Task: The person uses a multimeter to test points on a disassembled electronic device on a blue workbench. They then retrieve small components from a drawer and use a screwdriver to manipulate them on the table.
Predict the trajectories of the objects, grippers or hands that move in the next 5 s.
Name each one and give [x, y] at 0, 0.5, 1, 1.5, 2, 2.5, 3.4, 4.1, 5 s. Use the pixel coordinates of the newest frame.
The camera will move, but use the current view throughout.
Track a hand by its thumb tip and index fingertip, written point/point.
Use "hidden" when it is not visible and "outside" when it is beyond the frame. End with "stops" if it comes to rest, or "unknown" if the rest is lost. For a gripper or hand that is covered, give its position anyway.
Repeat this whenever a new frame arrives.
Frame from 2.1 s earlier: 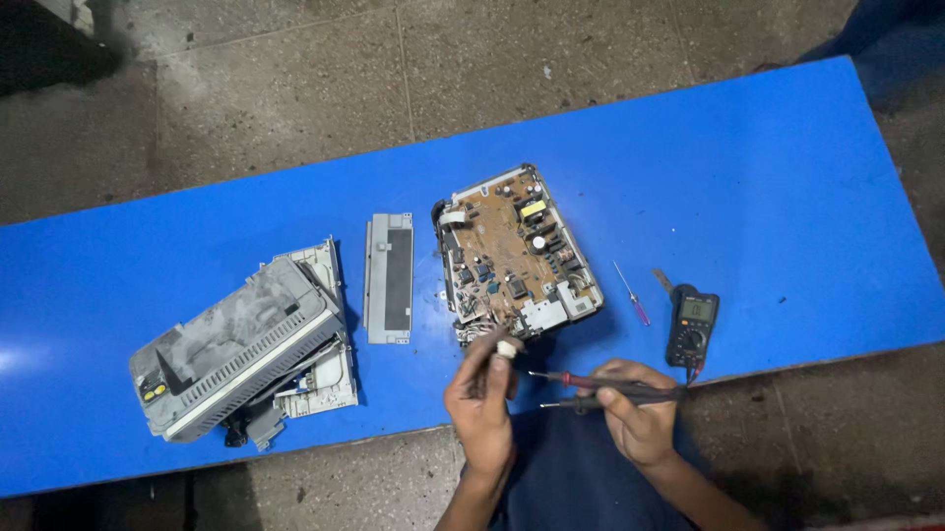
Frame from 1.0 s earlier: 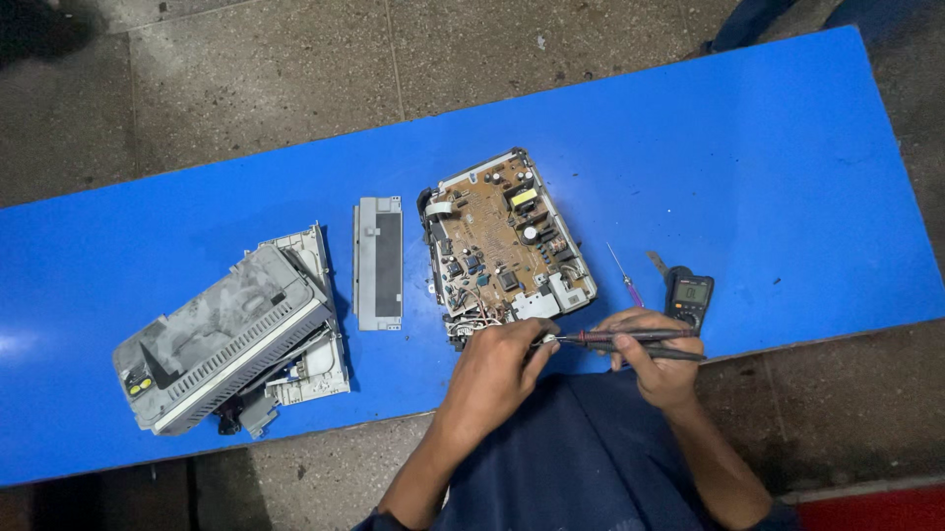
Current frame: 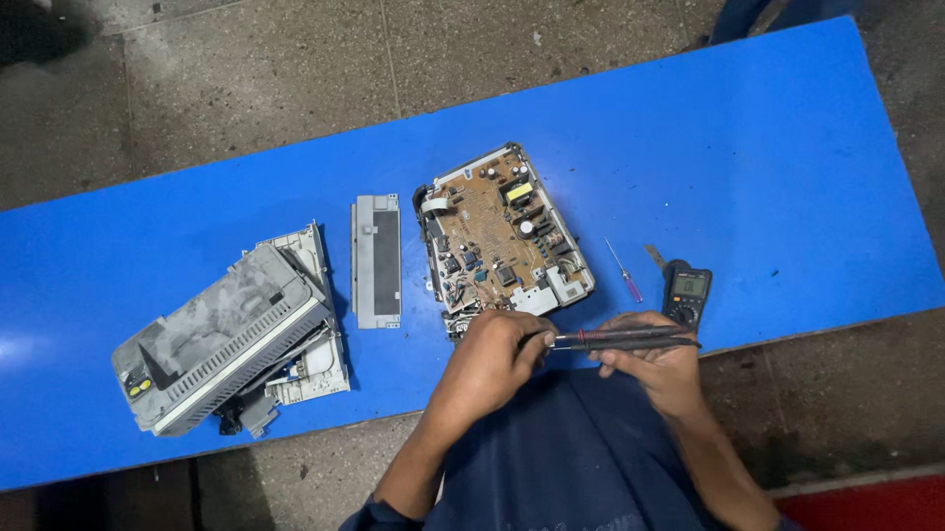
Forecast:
red multimeter probe: [620, 333] [620, 328] [607, 315] [604, 318] [586, 317] [594, 307] [613, 319] [598, 326] [630, 329]
black multimeter probe: [628, 344] [627, 340] [623, 363] [620, 360] [596, 360] [600, 364] [598, 366] [588, 370] [652, 330]
white wire connector: [548, 339] [547, 335] [542, 332] [538, 333] hidden hidden hidden hidden [504, 347]
left hand: [546, 335]/[553, 333] [548, 335]/[553, 327] [541, 332]/[546, 328] [543, 334]/[546, 326] [525, 334]/[525, 326] [524, 337]/[526, 326] [531, 340]/[533, 329] [520, 344]/[520, 331] [526, 360]/[523, 331]
right hand: [608, 349]/[610, 327] [609, 343]/[617, 330] [593, 364]/[629, 353] [584, 357]/[620, 345] [567, 355]/[604, 349] [577, 357]/[614, 347] [572, 363]/[607, 340] [567, 364]/[606, 347] [622, 342]/[650, 313]

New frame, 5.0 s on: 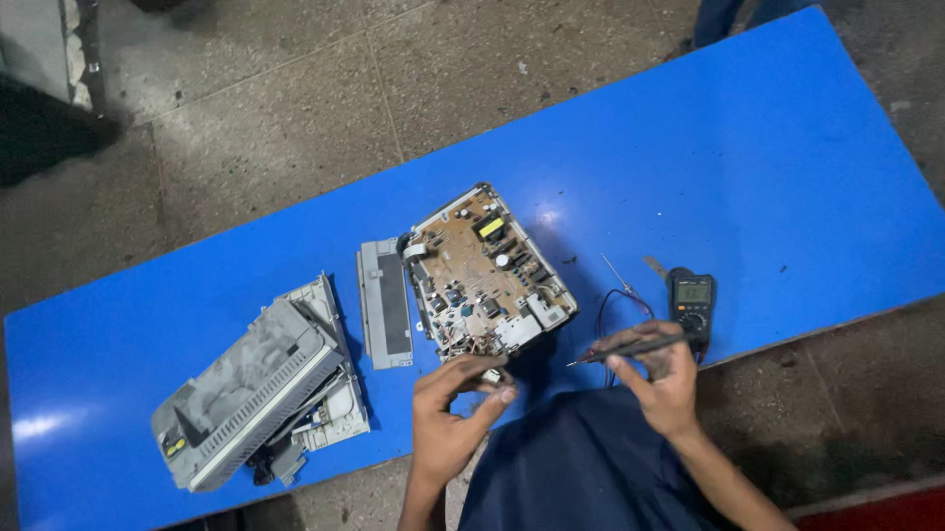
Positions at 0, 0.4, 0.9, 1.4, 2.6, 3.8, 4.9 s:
printer chassis with circuit board: [486, 277] [486, 277] [486, 277] [475, 281] [489, 297] [478, 299] [483, 292]
red multimeter probe: [620, 348] [599, 316] hidden hidden hidden hidden hidden
black multimeter probe: [642, 347] [596, 337] [572, 340] hidden hidden hidden hidden
white wire connector: [493, 378] [392, 361] [362, 314] stops
left hand: [507, 392]/[502, 363] [399, 367]/[394, 345] [446, 383]/[385, 328] [498, 384]/[419, 303] [423, 293]/[412, 263] [490, 370]/[474, 351] [499, 368]/[486, 353]
right hand: [614, 362]/[638, 330] [609, 350]/[611, 321] [599, 323]/[601, 297] [563, 348]/[571, 309] [491, 379]/[487, 360] [489, 356]/[483, 345] [593, 354]/[596, 334]

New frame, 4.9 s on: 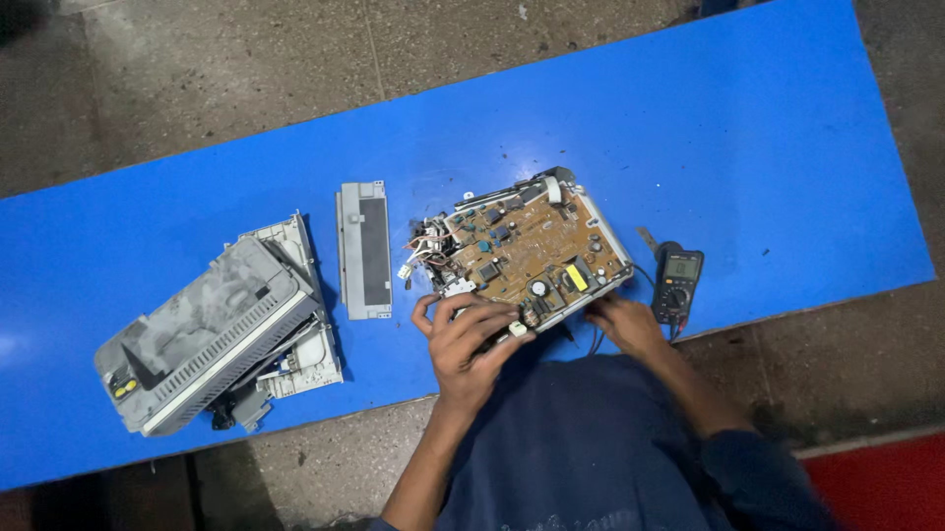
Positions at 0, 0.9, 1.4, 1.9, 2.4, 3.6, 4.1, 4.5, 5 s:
red multimeter probe: hidden [583, 337] [586, 338] [586, 339] [575, 344] [605, 331] [615, 326] [616, 328] [602, 340]
black multimeter probe: hidden hidden hidden hidden hidden hidden hidden [688, 284] [624, 327]
left hand: [530, 336]/[517, 320] [538, 331]/[530, 319] [539, 333]/[529, 320] [538, 331]/[529, 318] [537, 326]/[538, 311] [534, 318]/[537, 307] [541, 317]/[547, 305] [545, 315]/[548, 306] [544, 322]/[547, 306]
right hand: [588, 321]/[592, 302] [618, 370]/[571, 334] [618, 370]/[586, 340] [610, 368]/[583, 342] [606, 377]/[581, 341] [689, 285]/[679, 295] [564, 306]/[567, 303] [682, 282]/[675, 280] [589, 356]/[594, 323]

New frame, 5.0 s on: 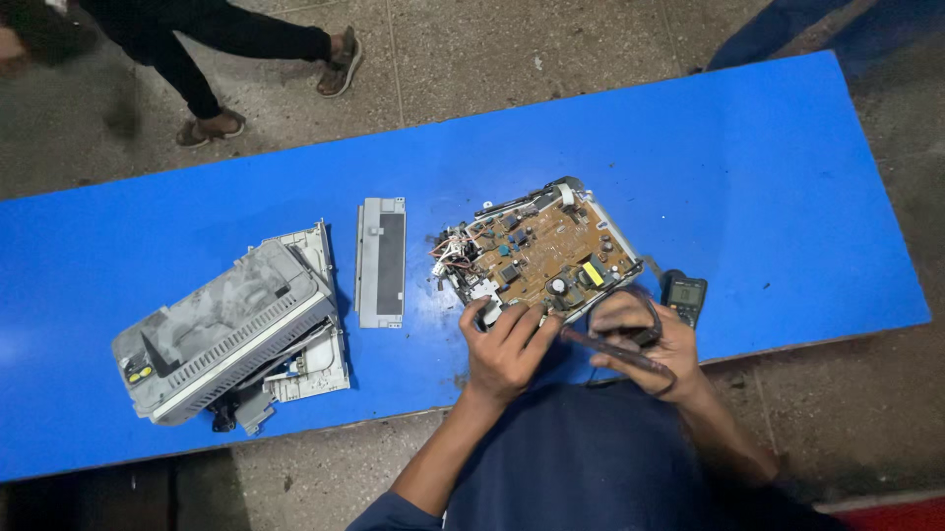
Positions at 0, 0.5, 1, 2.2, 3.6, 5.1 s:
red multimeter probe: [605, 350] [595, 329] [591, 319] [602, 323] [624, 385] [599, 348]
black multimeter probe: [628, 336] [609, 339] [593, 331] [612, 351] [638, 395] [613, 357]
left hand: [550, 330]/[554, 314] [554, 332]/[545, 310] [554, 332]/[553, 314] [547, 318]/[549, 312] [571, 379]/[569, 362] [543, 334]/[541, 313]
right hand: [593, 364]/[599, 331] [580, 338]/[584, 322] [575, 324]/[572, 311] [608, 354]/[612, 342] [612, 400]/[598, 371] [575, 341]/[568, 335]

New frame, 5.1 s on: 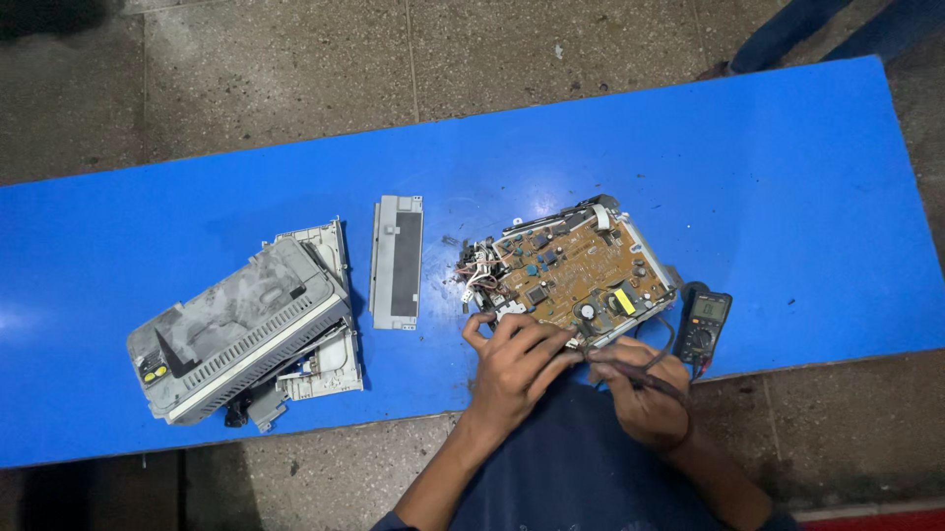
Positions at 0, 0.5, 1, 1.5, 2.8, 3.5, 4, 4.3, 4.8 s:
red multimeter probe: [628, 369] [626, 349] [600, 329] [594, 319] [570, 294] [560, 302] [509, 307] [506, 307] [689, 416]
black multimeter probe: [642, 379] [635, 356] [614, 343] [617, 340] [648, 344] [641, 367] [600, 359] [605, 357] [715, 451]
left hand: [570, 353]/[569, 332] [567, 349]/[567, 325] [562, 352]/[569, 346] [555, 358]/[577, 344] [560, 355]/[582, 331] [561, 354]/[579, 332] [528, 347]/[546, 325] [530, 350]/[546, 326] [624, 442]/[636, 426]
right hand: [602, 360]/[595, 353] [597, 346]/[591, 343] [582, 341]/[582, 327] [575, 336]/[579, 319] [659, 343]/[646, 330] [604, 364]/[614, 348] [574, 361]/[584, 345] [580, 364]/[590, 346] [704, 458]/[681, 403]

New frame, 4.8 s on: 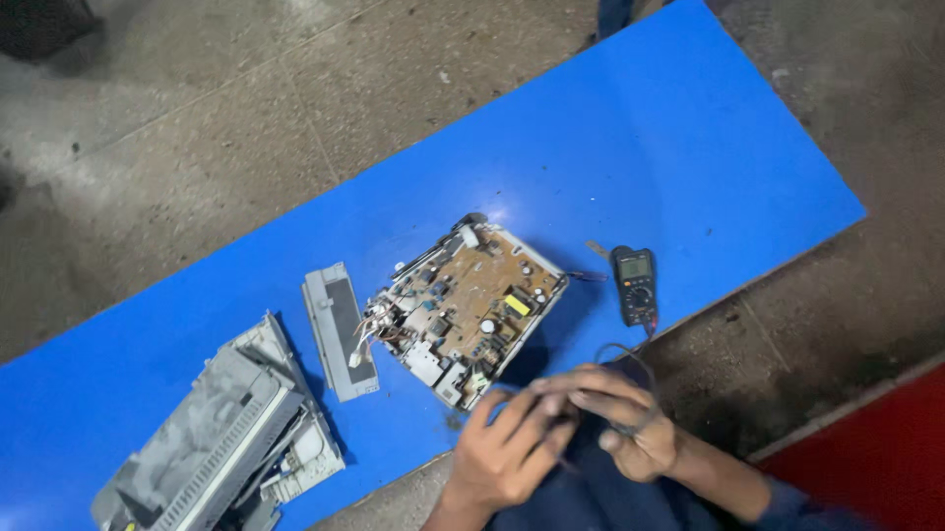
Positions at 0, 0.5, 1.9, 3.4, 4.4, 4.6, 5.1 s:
printer chassis with circuit board: [465, 310] [465, 310] [489, 296] [523, 277] stops
black digital multimeter: [635, 286] [635, 286] [698, 243] [713, 239] stops
left hand: [556, 437]/[559, 419] [630, 422]/[627, 406] [460, 359]/[406, 333] [523, 384]/[515, 371] [542, 375]/[535, 366] [550, 393]/[548, 388] [579, 465]/[578, 458]
right hand: [607, 434]/[571, 389] [637, 434]/[619, 398] [661, 238]/[683, 191] [606, 311]/[613, 278] [566, 378]/[556, 359] [566, 370]/[551, 357] [602, 452]/[589, 437]

